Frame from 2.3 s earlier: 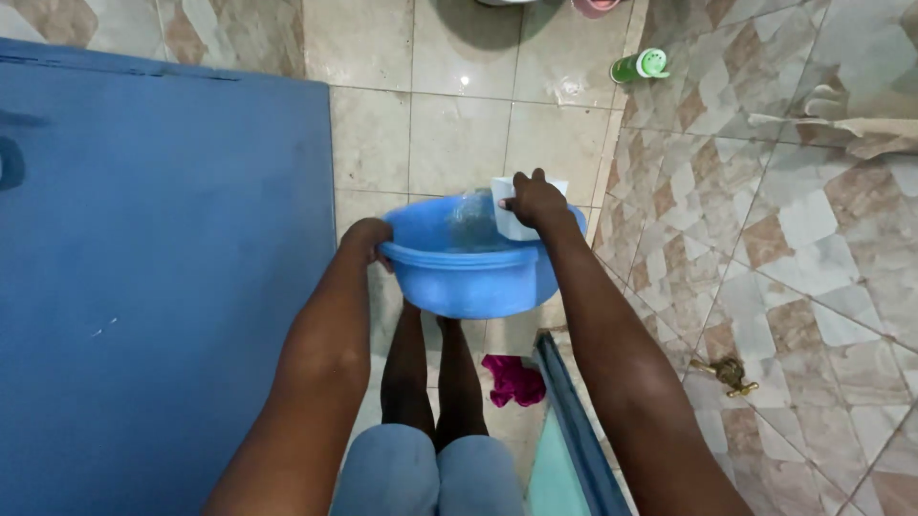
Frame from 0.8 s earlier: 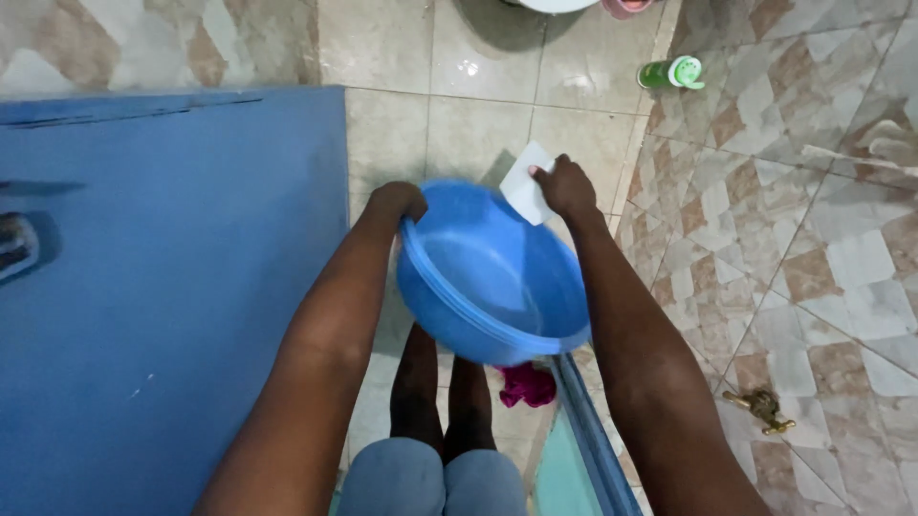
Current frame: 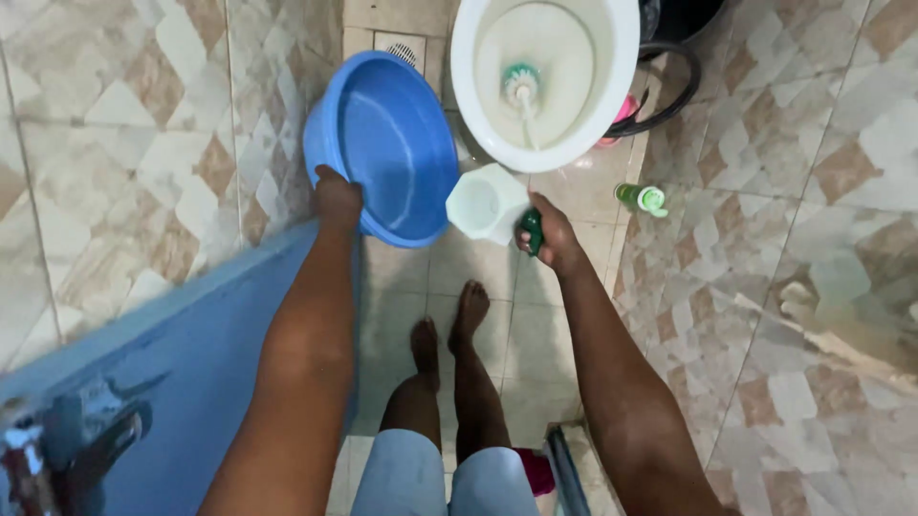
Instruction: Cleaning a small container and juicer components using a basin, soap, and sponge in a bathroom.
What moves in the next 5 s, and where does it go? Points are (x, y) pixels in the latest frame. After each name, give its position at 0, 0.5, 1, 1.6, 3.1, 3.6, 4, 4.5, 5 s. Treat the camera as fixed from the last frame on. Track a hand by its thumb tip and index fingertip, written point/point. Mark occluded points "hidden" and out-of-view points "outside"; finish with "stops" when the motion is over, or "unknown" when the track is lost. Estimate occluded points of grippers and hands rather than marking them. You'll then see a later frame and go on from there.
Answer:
blue plastic basin: (382, 148) (351, 101) outside stops
small white plastic container: (488, 204) (505, 135) (464, 132) (427, 79) outside outside stops
green scouring sponge: (531, 229) (529, 164) (498, 139) hidden hidden outside outside (590, 58) (645, 137)
left hand: (352, 182)/(318, 169) (331, 152)/(303, 142) (457, 131)/(425, 99) (416, 72)/(384, 68) outside outside outside (620, 152)/(613, 157) (629, 131)/(619, 119)
right hand: (532, 190)/(522, 200) (537, 117)/(515, 125) (498, 83)/(474, 109) (482, 49)/(478, 48) (371, 4)/(374, 9) outside outside (617, 158)/(604, 159) (647, 127)/(659, 123)

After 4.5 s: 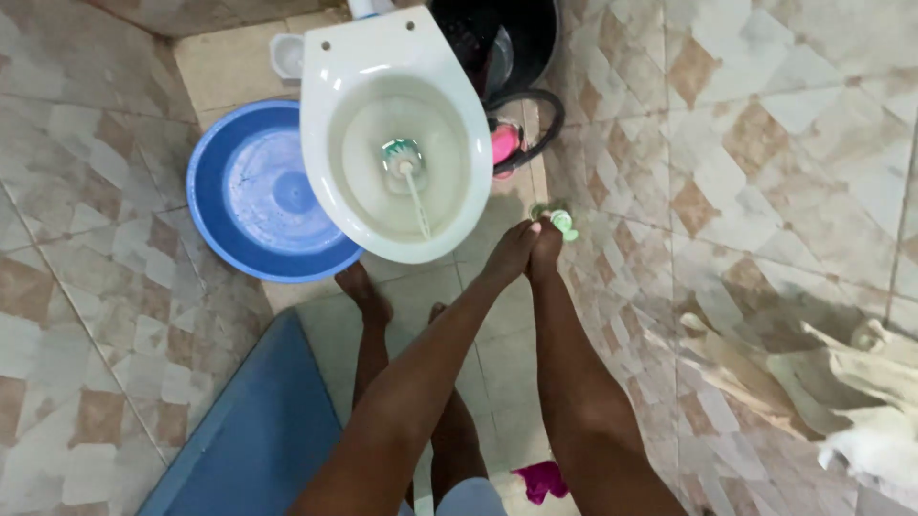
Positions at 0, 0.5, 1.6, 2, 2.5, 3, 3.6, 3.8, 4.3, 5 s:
green scouring sponge: (462, 157) (559, 195) (555, 149) (555, 146) (554, 142) (553, 138) (522, 122) (527, 122) (548, 158) (586, 225)
black bucket: (499, 43) (499, 43) (499, 43) (502, 59) (512, 84) (517, 49) (494, 30) (498, 28) (537, 47) (586, 99)
black ring-shaped plastic frame: (524, 129) (524, 129) (518, 170) (518, 153) (516, 191) (511, 157) (500, 155) (503, 160) (497, 176) (494, 188)
left hand: (538, 225)/(537, 223) (538, 200)/(528, 183) (503, 147)/(519, 177) (493, 142)/(516, 142) (515, 177)/(528, 174) (526, 152)/(520, 139) (516, 151)/(504, 139) (515, 154)/(506, 145) (516, 143)/(504, 144) (485, 202)/(521, 194)
right hand: (544, 215)/(532, 221) (557, 185)/(567, 176) (567, 120)/(564, 115) (551, 97)/(553, 102) (570, 93)/(571, 93) (560, 108)/(570, 109) (531, 99)/(536, 100) (534, 97)/(540, 91) (534, 132)/(543, 126) (593, 195)/(609, 175)

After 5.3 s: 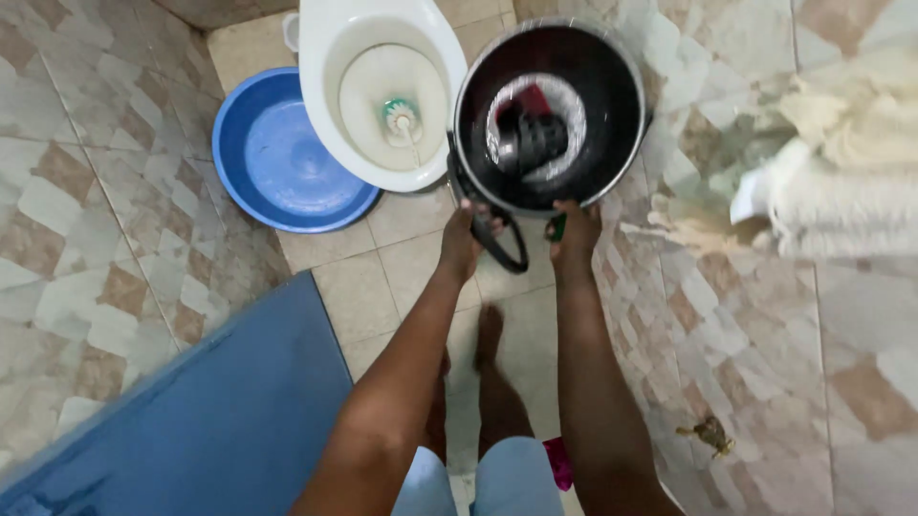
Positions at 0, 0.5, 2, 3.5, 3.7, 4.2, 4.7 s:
green scouring sponge: (555, 226) (550, 382) outside hidden hidden (659, 445) (694, 459)
black bucket: (549, 119) (538, 311) (656, 500) stops
black ring-shaped plastic frame: (485, 212) (418, 293) (606, 438) (624, 511) outside (631, 477) (591, 433)
brass tap: (709, 433) (709, 433) outside outside stops
left hand: (463, 198)/(481, 208) (447, 311)/(433, 309) (540, 425)/(546, 420) (633, 485)/(624, 466) (628, 483)/(622, 465) outside/(639, 487) outside/(625, 502)
right hand: (558, 202)/(580, 182) (560, 360)/(563, 366) outside (666, 430)/(651, 439) (651, 434)/(631, 430) (700, 405)/(674, 415) (685, 436)/(689, 445)

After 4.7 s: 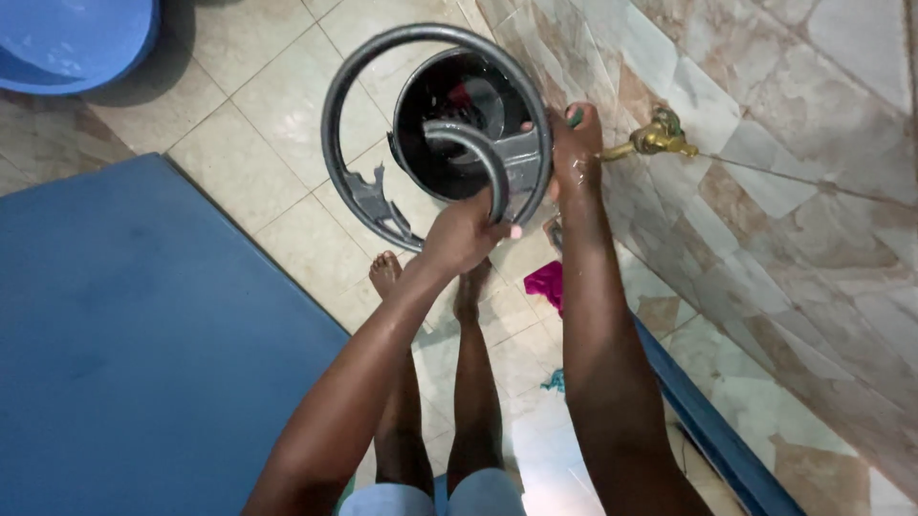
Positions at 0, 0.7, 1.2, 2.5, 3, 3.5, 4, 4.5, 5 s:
green scouring sponge: (575, 116) (514, 121) hidden (537, 110) (470, 156) (473, 200) (511, 179) (509, 72) (513, 98)
black ring-shaped plastic frame: (436, 138) (476, 114) (520, 151) (500, 195) (505, 194) (505, 159) (493, 133) (476, 155) (488, 176)
left hand: (521, 231)/(508, 193) (489, 210)/(486, 165) (435, 144)/(472, 146) (478, 145)/(488, 163) (455, 141)/(476, 154) (438, 118)/(481, 135) (392, 114)/(446, 109) (460, 179)/(465, 148) (430, 196)/(449, 169)
right hand: (551, 92)/(565, 105) (502, 114)/(508, 100) (533, 163)/(541, 166) (536, 126)/(529, 122) (472, 178)/(466, 171) (487, 208)/(476, 185) (516, 201)/(513, 181) (499, 93)/(499, 93) (535, 58)/(529, 56)

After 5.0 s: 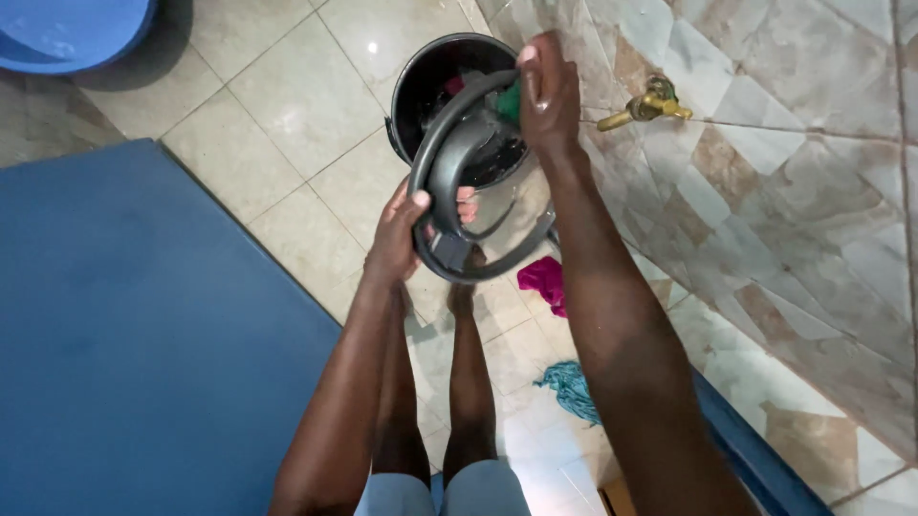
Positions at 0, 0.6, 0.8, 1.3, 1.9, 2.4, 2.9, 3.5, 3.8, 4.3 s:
green scouring sponge: (508, 100) (477, 140) (498, 146) hidden hidden (544, 144) (601, 192) (533, 136) (461, 164) (575, 174)
black ring-shaped plastic frame: (482, 176) (482, 188) (513, 180) (491, 186) (491, 192) (460, 153) (510, 163) (520, 164) (522, 163) (494, 155)
left hand: (424, 194)/(442, 169) (453, 177)/(454, 134) (476, 174)/(471, 131) (470, 167)/(463, 132) (484, 169)/(474, 149) (404, 182)/(413, 181) (527, 268)/(501, 222) (419, 177)/(453, 211) (424, 169)/(460, 191) (425, 172)/(439, 165)
right hand: (530, 62)/(524, 60) (467, 140)/(490, 131) (506, 117)/(520, 136) (499, 87)/(491, 76) (502, 89)/(510, 109) (552, 113)/(545, 119) (612, 152)/(602, 160) (525, 145)/(544, 127) (473, 170)/(475, 158) (596, 161)/(588, 162)

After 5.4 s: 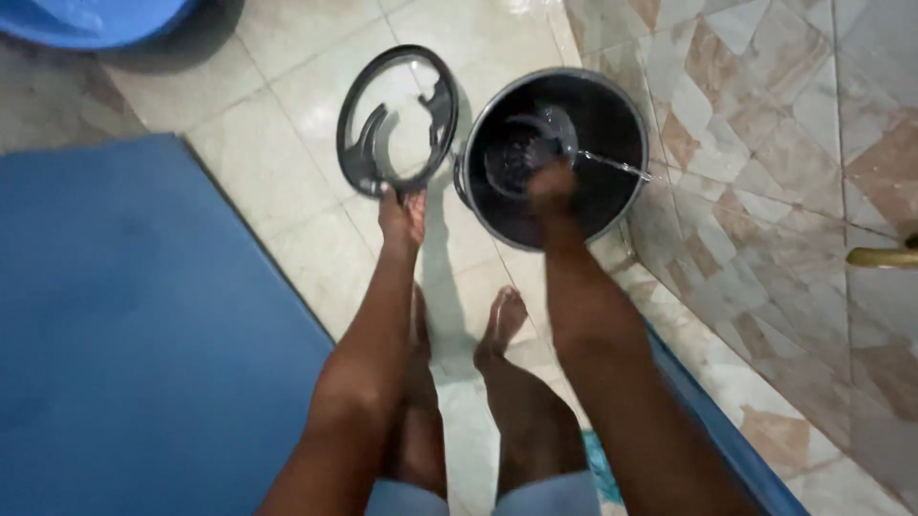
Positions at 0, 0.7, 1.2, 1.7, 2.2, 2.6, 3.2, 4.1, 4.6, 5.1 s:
green scouring sponge: hidden (584, 244) (565, 152) (566, 153) (564, 157) (561, 163) hidden hidden (492, 272) (462, 364)
black ring-shaped plastic frame: (397, 120) (389, 100) stops
black perforated strainer basket: (528, 155) (588, 178) (609, 158) (602, 168) (601, 176) (594, 179) (597, 186) (593, 239) (520, 344) (504, 371)
brass tap: (884, 257) (884, 257) (884, 257) (884, 257) (884, 257) (716, 157) (713, 211) stops
left hand: (379, 187)/(399, 178) (541, 179)/(540, 132) (559, 173)/(537, 134) (544, 182)/(535, 127) (548, 187)/(536, 136) (543, 185)/(534, 137) (548, 201)/(524, 146) (525, 191)/(512, 128) (457, 234)/(482, 201) (413, 271)/(431, 215)
right hand: (518, 162)/(535, 157) (591, 205)/(599, 216) (563, 180)/(588, 134) (699, 204)/(720, 202) (657, 193)/(683, 210) (721, 147)/(734, 174) (550, 193)/(545, 189) (511, 227)/(510, 184) (486, 311)/(481, 278) (462, 411)/(467, 384)

